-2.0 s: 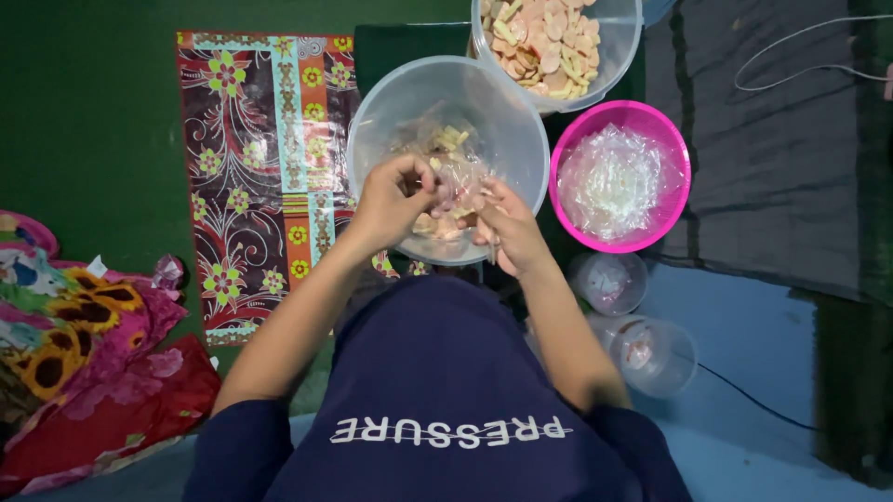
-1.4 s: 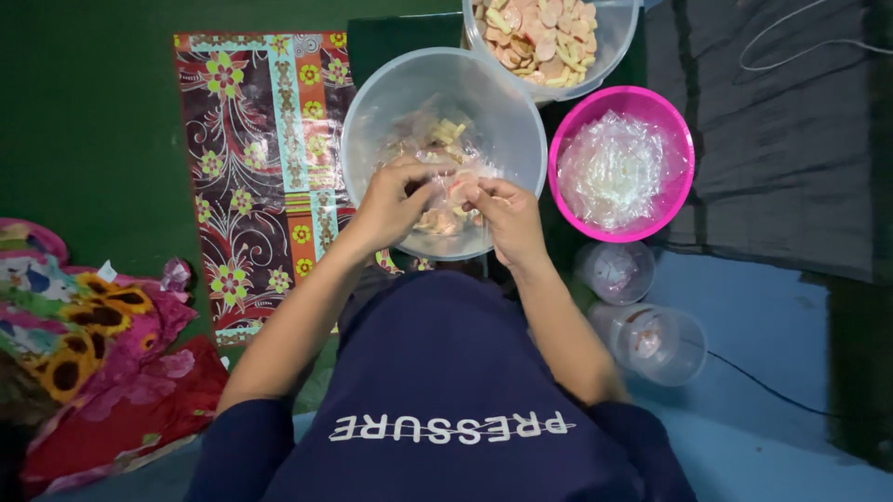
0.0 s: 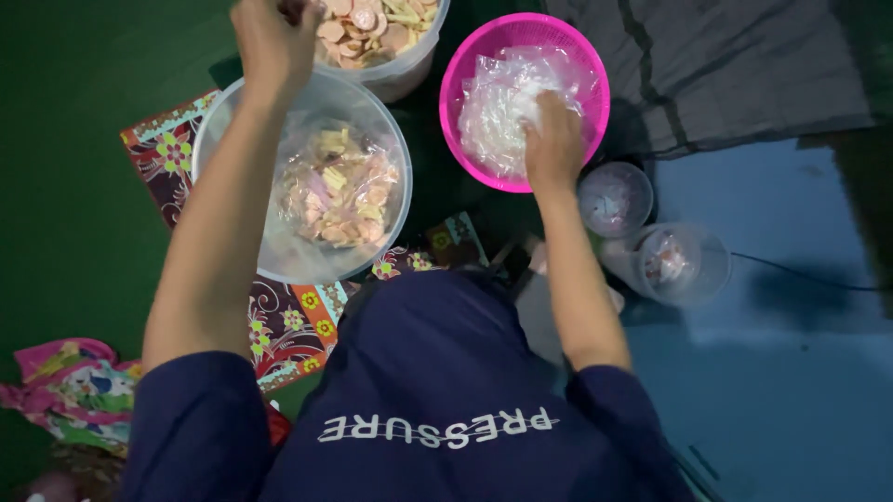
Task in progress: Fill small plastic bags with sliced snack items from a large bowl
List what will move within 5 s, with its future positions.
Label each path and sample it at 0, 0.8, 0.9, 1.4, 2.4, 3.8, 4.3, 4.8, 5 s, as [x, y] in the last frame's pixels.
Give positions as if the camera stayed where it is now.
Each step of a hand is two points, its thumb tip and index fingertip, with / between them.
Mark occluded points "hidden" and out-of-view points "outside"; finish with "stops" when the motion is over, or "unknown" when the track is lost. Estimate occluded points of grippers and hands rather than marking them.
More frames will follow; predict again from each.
small clear plastic bag of snack slices: hidden [400, 194] [385, 203] [344, 229] [315, 217] [348, 196] [516, 202] [542, 90] [510, 103]
left hand: [326, 13]/[325, 23] [379, 191]/[378, 189] [358, 193]/[359, 191] [344, 231]/[344, 233] [298, 221]/[291, 212] [342, 206]/[338, 201] [335, 31]/[341, 26] [319, 152]/[313, 134] [316, 195]/[311, 175]
right hand: [531, 128]/[538, 105] [403, 181]/[412, 142] [386, 198]/[398, 155] [343, 226]/[350, 211] [329, 221]/[328, 218] [370, 208]/[380, 205] [527, 211]/[534, 211] [543, 129]/[547, 91] [502, 134]/[511, 95]

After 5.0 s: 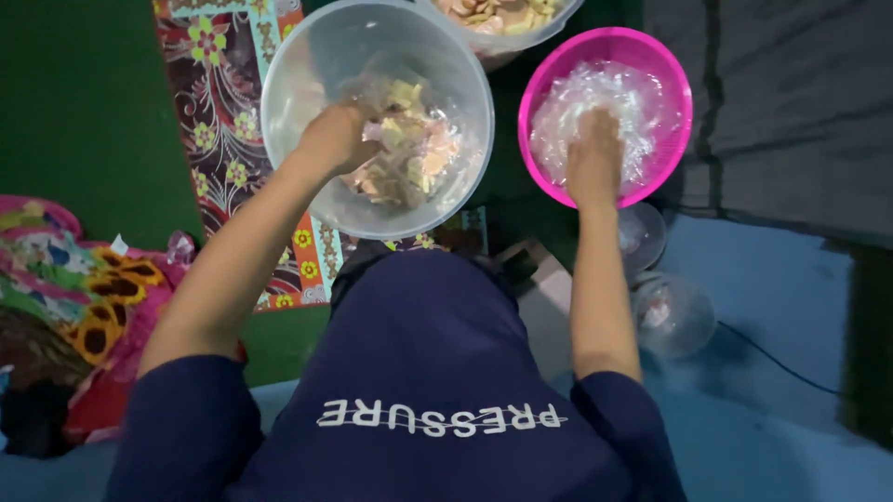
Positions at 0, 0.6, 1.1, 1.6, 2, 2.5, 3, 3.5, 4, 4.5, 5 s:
small clear plastic bag of snack slices: hidden [429, 123] [398, 165] [379, 151] [373, 147] [384, 146] [389, 149] [459, 164] [590, 203] [611, 116] hidden
left hand: [380, 144]/[380, 121] [425, 138]/[421, 138] [402, 176]/[395, 176] [359, 161]/[353, 152] [334, 145]/[349, 139] [364, 157]/[362, 120] [384, 170]/[376, 138] [415, 151]/[419, 129] outside [378, 150]/[386, 129] [414, 135]/[407, 132]
right hand: [576, 145]/[600, 110] [526, 198]/[537, 186] [399, 166]/[408, 159] [392, 161]/[408, 137] [408, 152]/[407, 139] [418, 155]/[423, 141] [408, 157]/[416, 152] [476, 167]/[477, 166] [588, 225]/[604, 211] [605, 141]/[609, 119] [571, 194]/[575, 179]

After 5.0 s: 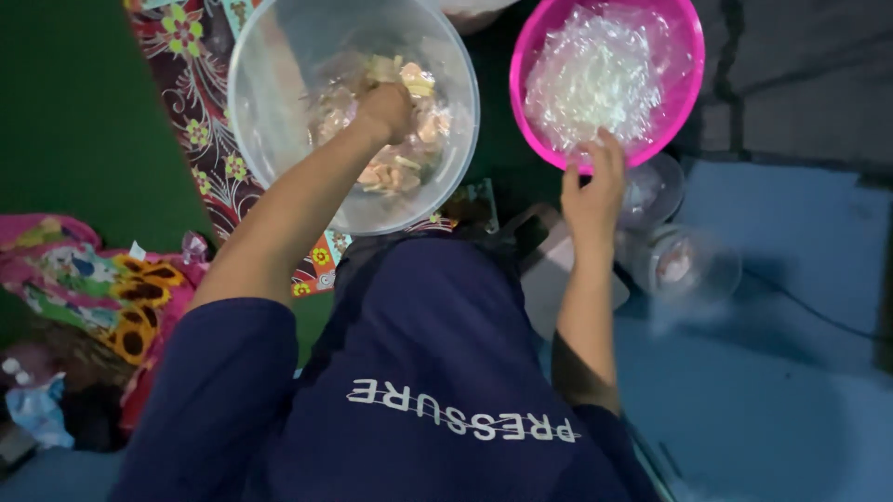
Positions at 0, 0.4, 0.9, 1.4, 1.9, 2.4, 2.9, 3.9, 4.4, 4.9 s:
small clear plastic bag of snack slices: [407, 106] [406, 112] [346, 144] [373, 160] [354, 152] [344, 141] [372, 153] [586, 179] [631, 75] hidden
left hand: [405, 115]/[397, 112] [396, 117]/[385, 103] [330, 169]/[331, 162] [361, 174]/[351, 176] [337, 166]/[349, 159] [323, 183]/[311, 177] [345, 173]/[337, 163] outside [351, 145]/[346, 110] [350, 127]/[355, 132]
right hand: [575, 164]/[578, 148] [490, 176]/[509, 152] [377, 152]/[391, 121] [380, 161]/[388, 165] [374, 156]/[404, 124] [392, 142]/[394, 122] [395, 149]/[401, 144] [595, 194]/[599, 187] [627, 113]/[634, 64] [578, 148]/[600, 110]

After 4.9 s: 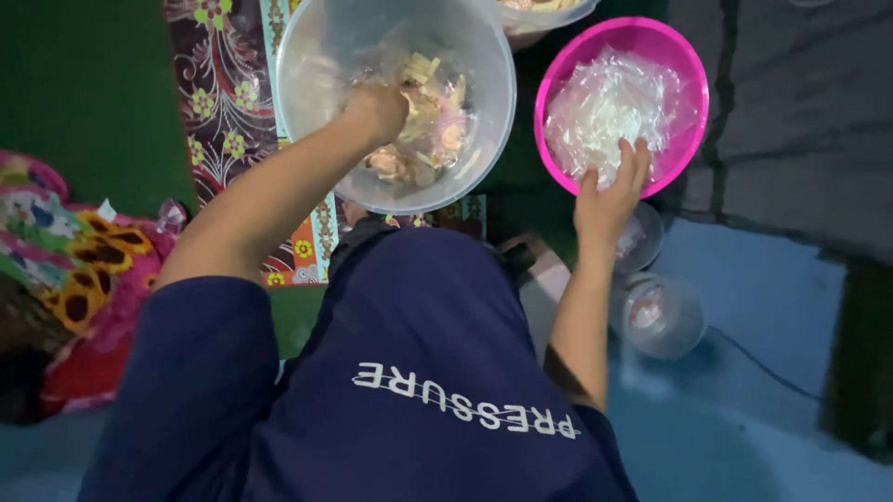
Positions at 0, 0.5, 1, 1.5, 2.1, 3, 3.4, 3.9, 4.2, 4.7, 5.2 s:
small clear plastic bag of yellow snack strips: [410, 106] [424, 127] [385, 146] [396, 150] [404, 120] outside outside outside [642, 28] [603, 108] hidden
left hand: [381, 119]/[384, 125] [414, 137]/[412, 134] [382, 160]/[381, 161] [373, 145]/[371, 143] [343, 124]/[356, 115] [300, 152]/[308, 140] [326, 144]/[336, 138] [318, 150]/[326, 142] [333, 138]/[342, 130] [402, 125]/[420, 102] [429, 118]/[429, 91]
right hand: [595, 172]/[621, 140] [420, 162]/[431, 101] [388, 152]/[405, 137] [398, 146]/[407, 141] [447, 122]/[443, 120] outside outside outside [634, 59]/[640, 29] [579, 156]/[587, 123] [481, 162]/[515, 120]

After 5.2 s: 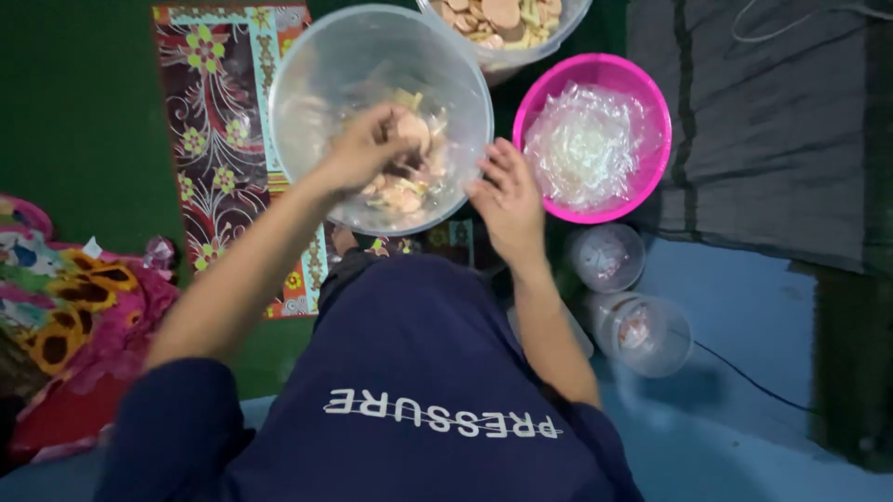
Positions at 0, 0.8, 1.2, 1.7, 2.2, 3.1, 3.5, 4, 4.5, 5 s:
small clear plastic bag of pink snack slices: [409, 134] [384, 167] [375, 175] [374, 167] [433, 129] outside outside [573, 138] hidden hidden
small clear plastic bag of red-edged snack slices: hidden hidden hidden hidden hidden hidden hidden hidden [382, 113] [417, 135]
left hand: [420, 145]/[418, 121] [378, 182]/[378, 183] [367, 180]/[358, 177] [343, 168]/[345, 165] [331, 155]/[345, 143] [292, 183]/[303, 177] [315, 178]/[324, 170] [344, 150]/[348, 146] [388, 141]/[380, 115] [385, 125]/[377, 128]
right hand: [468, 185]/[498, 146] [383, 176]/[404, 162] [382, 184]/[386, 186] [399, 161]/[394, 150] [453, 132]/[449, 130] outside outside [581, 158]/[573, 131] [551, 227]/[549, 212] [505, 211]/[524, 184]

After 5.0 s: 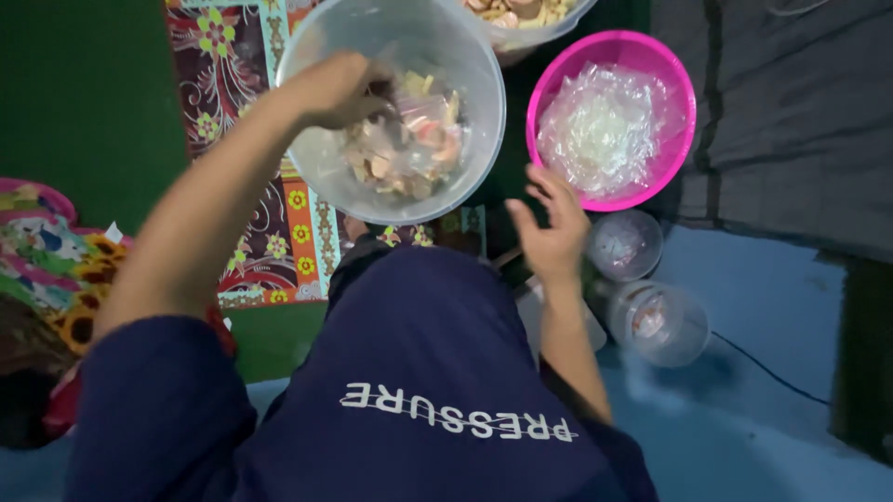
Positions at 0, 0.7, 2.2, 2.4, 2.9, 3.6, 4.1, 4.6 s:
small clear plastic bag of red-edged snack slices: [423, 123] [445, 111] [379, 137] [380, 137] [382, 134] [438, 146] [503, 166] [507, 158]
small clear plastic bag of round snack slices: [391, 123] [352, 112] hidden hidden hidden hidden hidden hidden
left hand: [390, 113]/[382, 116] [329, 111]/[325, 105] [334, 136]/[352, 137] [346, 132]/[353, 118] [363, 145]/[370, 124] [439, 161]/[440, 144] [504, 179]/[507, 163] [509, 169]/[507, 152]
right hand: [512, 201]/[532, 172] [436, 122]/[459, 95] [405, 145]/[409, 139] [407, 147]/[411, 128] [405, 147]/[413, 130] [447, 165]/[458, 155] [505, 182]/[514, 178] [519, 176]/[528, 170]

